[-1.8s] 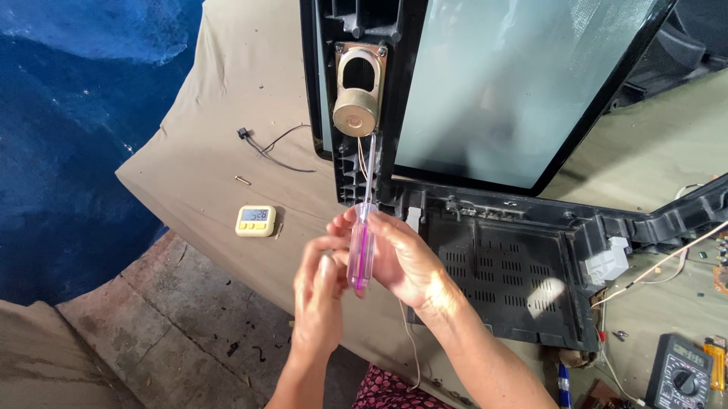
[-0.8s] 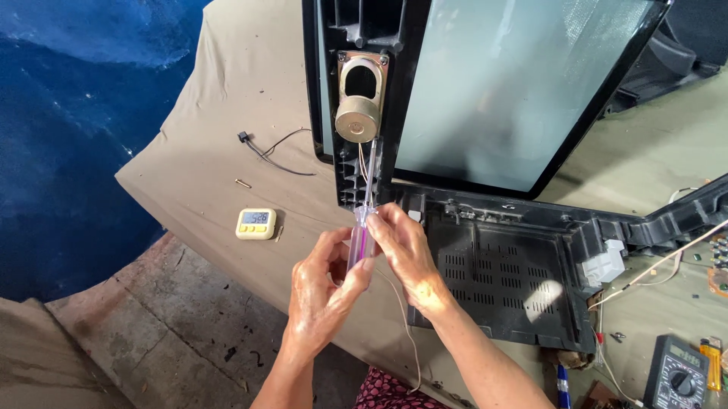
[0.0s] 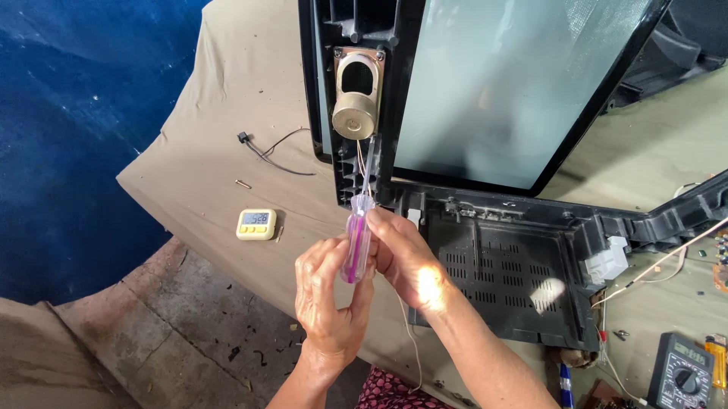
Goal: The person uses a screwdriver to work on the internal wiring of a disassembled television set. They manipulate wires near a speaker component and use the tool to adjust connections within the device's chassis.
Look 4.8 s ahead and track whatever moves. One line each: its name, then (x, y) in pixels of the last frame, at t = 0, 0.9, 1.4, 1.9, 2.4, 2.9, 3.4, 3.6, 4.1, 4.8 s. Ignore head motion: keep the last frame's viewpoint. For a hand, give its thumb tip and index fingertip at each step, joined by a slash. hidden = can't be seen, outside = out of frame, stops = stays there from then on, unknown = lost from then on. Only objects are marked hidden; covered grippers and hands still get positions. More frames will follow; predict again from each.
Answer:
left hand: (367, 262)/(345, 246) (356, 267)/(331, 251) (361, 269)/(332, 251) (359, 259)/(338, 246) (364, 266)/(335, 247) (362, 261)/(328, 247) (355, 261)/(295, 253) (358, 257)/(335, 248) (358, 257)/(330, 247) (352, 256)/(330, 241)
right hand: (368, 213)/(352, 232) (364, 216)/(348, 234) (362, 218)/(343, 235) (360, 220)/(348, 236) (359, 221)/(350, 236) (379, 224)/(359, 231) (377, 235)/(363, 231) (370, 223)/(354, 227) (368, 210)/(352, 227) (368, 202)/(340, 223)

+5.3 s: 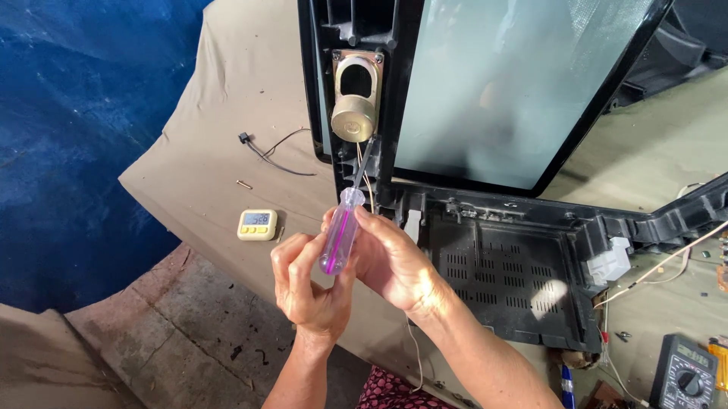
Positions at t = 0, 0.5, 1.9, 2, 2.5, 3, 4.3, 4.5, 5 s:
screwdriver with clear purple handle: (349, 207) (353, 204) (345, 206) (347, 207) (362, 217) (378, 215) (485, 332) (496, 335) (591, 368)
left hand: (347, 248)/(323, 236) (353, 247)/(327, 236) (335, 245)/(323, 228) (338, 245)/(326, 227) (370, 268)/(347, 249) (384, 279)/(360, 255) (483, 347)/(485, 335) (484, 341)/(483, 330) (486, 308)/(490, 315)
right hand: (356, 210)/(330, 220) (363, 207)/(339, 222) (355, 209)/(338, 222) (356, 207)/(341, 219) (369, 223)/(352, 234) (382, 225)/(371, 232) (500, 343)/(475, 341) (510, 351)/(489, 347) (564, 378)/(583, 387)

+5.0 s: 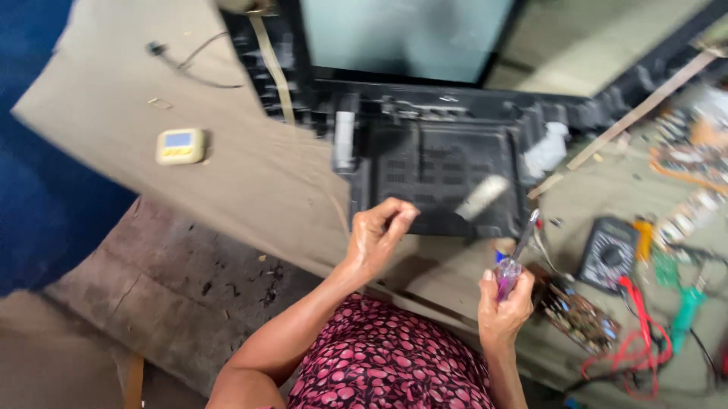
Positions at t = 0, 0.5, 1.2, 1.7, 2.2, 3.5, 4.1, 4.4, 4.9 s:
screwdriver with clear purple handle: (514, 260) (598, 302) (609, 320) (580, 298) (468, 241) (362, 235) (361, 234) stops
left hand: (408, 212)/(414, 219) (496, 215)/(502, 212) (553, 216)/(558, 212) (566, 231)/(567, 231) (400, 196)/(401, 194) (297, 159)/(300, 167) stops
right hand: (490, 272)/(506, 278) (562, 301)/(569, 293) (570, 316)/(583, 309) (550, 308)/(569, 301) (461, 271)/(469, 250) (369, 269)/(375, 239) stops

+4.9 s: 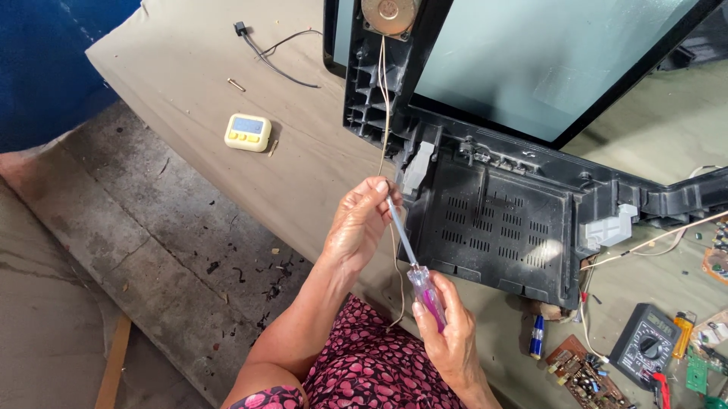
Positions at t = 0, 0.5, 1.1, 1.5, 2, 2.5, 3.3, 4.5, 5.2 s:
screwdriver with clear purple handle: (415, 267) (417, 266) (417, 266) (415, 265) (415, 264) (423, 246) (367, 201) (284, 153) (240, 165)
left hand: (385, 184)/(385, 195) (387, 185)/(391, 189) (387, 186)/(389, 189) (385, 185)/(388, 189) (382, 184)/(387, 187) (393, 212)/(414, 218) (352, 220)/(364, 213) (287, 179)/(290, 174) (244, 188)/(261, 181)
right hand: (418, 306)/(429, 277) (420, 305)/(430, 276) (419, 304)/(430, 277) (418, 303)/(427, 276) (419, 304)/(424, 276) (424, 283)/(419, 257) (371, 249)/(373, 211) (322, 259)/(319, 230) (314, 267)/(326, 228)

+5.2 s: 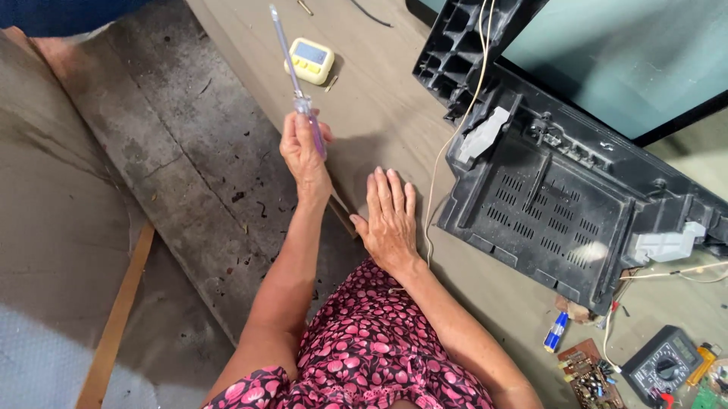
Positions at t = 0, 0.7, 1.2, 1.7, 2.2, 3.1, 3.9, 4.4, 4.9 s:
screwdriver with clear purple handle: (299, 93) (304, 125) (351, 149) (398, 174) (399, 168) stops
small dark screw: hidden (380, 188) (410, 155) (507, 87) (498, 89) (501, 88) (499, 85) stops
left hand: (299, 118)/(316, 115) (302, 148)/(318, 146) (346, 174)/(351, 171) (378, 199)/(378, 193) (379, 192)/(378, 188) stops
right hand: (349, 216)/(369, 179) (388, 195)/(386, 172) (411, 156)/(409, 154) (511, 94)/(501, 85) (498, 94)/(487, 92) (503, 95)/(490, 91) (499, 90)/(488, 88) stops

